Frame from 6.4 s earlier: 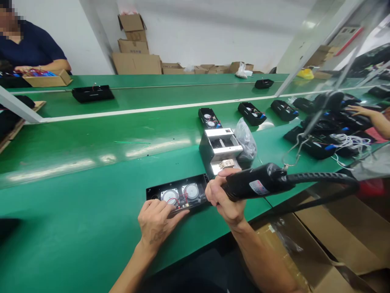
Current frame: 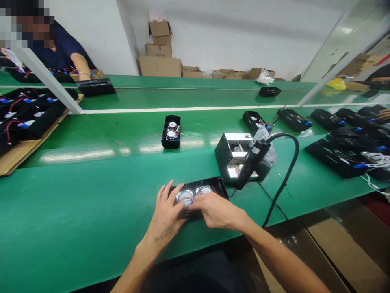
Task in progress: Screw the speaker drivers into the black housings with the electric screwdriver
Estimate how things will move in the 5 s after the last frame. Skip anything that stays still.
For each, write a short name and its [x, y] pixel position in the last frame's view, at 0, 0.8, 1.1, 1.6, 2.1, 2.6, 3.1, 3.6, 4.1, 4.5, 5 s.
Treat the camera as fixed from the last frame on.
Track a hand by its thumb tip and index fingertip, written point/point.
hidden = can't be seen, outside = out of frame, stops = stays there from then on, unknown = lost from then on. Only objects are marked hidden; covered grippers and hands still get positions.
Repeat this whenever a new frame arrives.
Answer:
black electric screwdriver: [252, 164] [252, 164] [252, 164] [252, 164] [252, 164] [252, 164] [252, 164] [252, 164] [262, 170] [298, 157] [300, 194]
black speaker housing: [196, 196] [194, 189] [195, 189] [194, 188] [193, 188] [198, 190] [197, 197] stops
left hand: [182, 214]/[185, 208] [187, 199]/[182, 194] [187, 201]/[181, 195] [186, 201]/[183, 191] [186, 196]/[180, 191] [188, 206]/[184, 198] [186, 211]/[191, 201] [187, 210]/[193, 209] [192, 214]/[193, 210] [196, 210]/[193, 210] [197, 211]/[194, 210]
right hand: [202, 211]/[190, 214] [191, 200]/[191, 196] [190, 201]/[191, 196] [190, 201]/[192, 196] [189, 200]/[193, 191] [190, 204]/[190, 198] [193, 209]/[190, 209] [233, 194]/[237, 187] [244, 171]/[249, 167] [266, 154]/[280, 149] [251, 195]/[266, 178]

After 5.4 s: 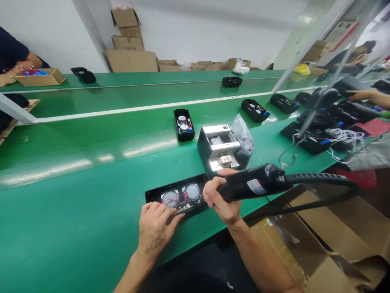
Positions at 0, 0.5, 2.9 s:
black electric screwdriver: [249, 184] [230, 189] [180, 199]
black speaker housing: [180, 197] [178, 197] [170, 192]
left hand: [181, 212]/[177, 212] [181, 212]/[177, 212] [174, 205]/[177, 205]
right hand: [207, 191]/[219, 173] [193, 195]/[203, 186] [148, 216]/[156, 207]

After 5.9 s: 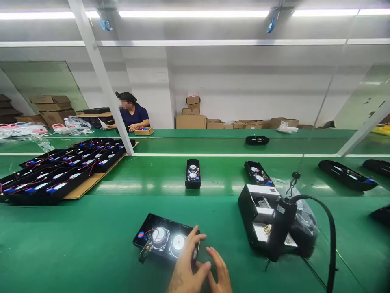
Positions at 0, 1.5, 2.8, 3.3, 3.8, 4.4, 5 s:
black electric screwdriver: [280, 230] [280, 230] [280, 230] [280, 230] [280, 230] [280, 230] [281, 220]
black speaker housing: [167, 240] [185, 252] [181, 252] [181, 251] [183, 249] [195, 246] [213, 242]
left hand: [202, 263]/[202, 237] [196, 276]/[194, 255] [191, 252]/[190, 237] [192, 248]/[189, 237] [193, 246]/[189, 235] [192, 267]/[199, 266] [193, 266]/[200, 265]
right hand: [204, 269]/[202, 255] [215, 255]/[209, 266] [199, 247]/[196, 238] [196, 252]/[198, 240] [195, 247]/[198, 239] [201, 263]/[197, 266] [272, 221]/[279, 221]

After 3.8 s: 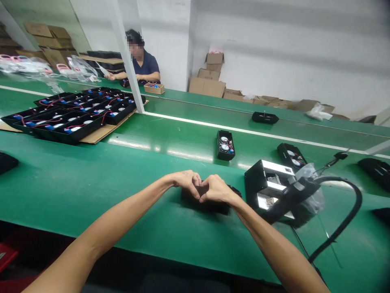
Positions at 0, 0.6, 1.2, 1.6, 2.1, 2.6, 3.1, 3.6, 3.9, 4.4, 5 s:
black electric screwdriver: [291, 199] [291, 199] [290, 197] [371, 229] [346, 221] [292, 216] [291, 218] outside outside [332, 204] [298, 215]
black speaker housing: [208, 197] [209, 204] [208, 205] [206, 206] [210, 206] stops
left hand: [199, 200]/[195, 191] [196, 214]/[202, 214] [197, 213]/[202, 214] [202, 219]/[200, 214] [211, 217]/[202, 215] stops
right hand: [200, 201]/[203, 196] [203, 213]/[199, 214] [280, 196]/[286, 197] [320, 205]/[335, 207] [296, 204]/[309, 199] [250, 205]/[261, 198] [247, 206]/[258, 200] outside [369, 201]/outside [294, 194]/[306, 191] [255, 202]/[264, 198]

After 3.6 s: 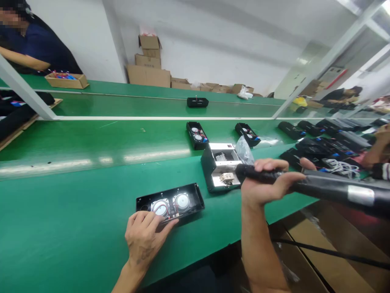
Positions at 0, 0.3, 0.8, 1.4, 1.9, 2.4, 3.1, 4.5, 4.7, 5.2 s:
black electric screwdriver: [326, 187] [316, 176] [256, 168] [234, 190] [231, 190] [241, 185] [291, 161] hidden [215, 200] [291, 182]
right hand: [295, 170]/[297, 160] [274, 157]/[288, 154] [232, 169]/[240, 162] [202, 191]/[209, 183] [199, 192]/[207, 186] [211, 185]/[219, 180] [259, 156]/[270, 152] unknown

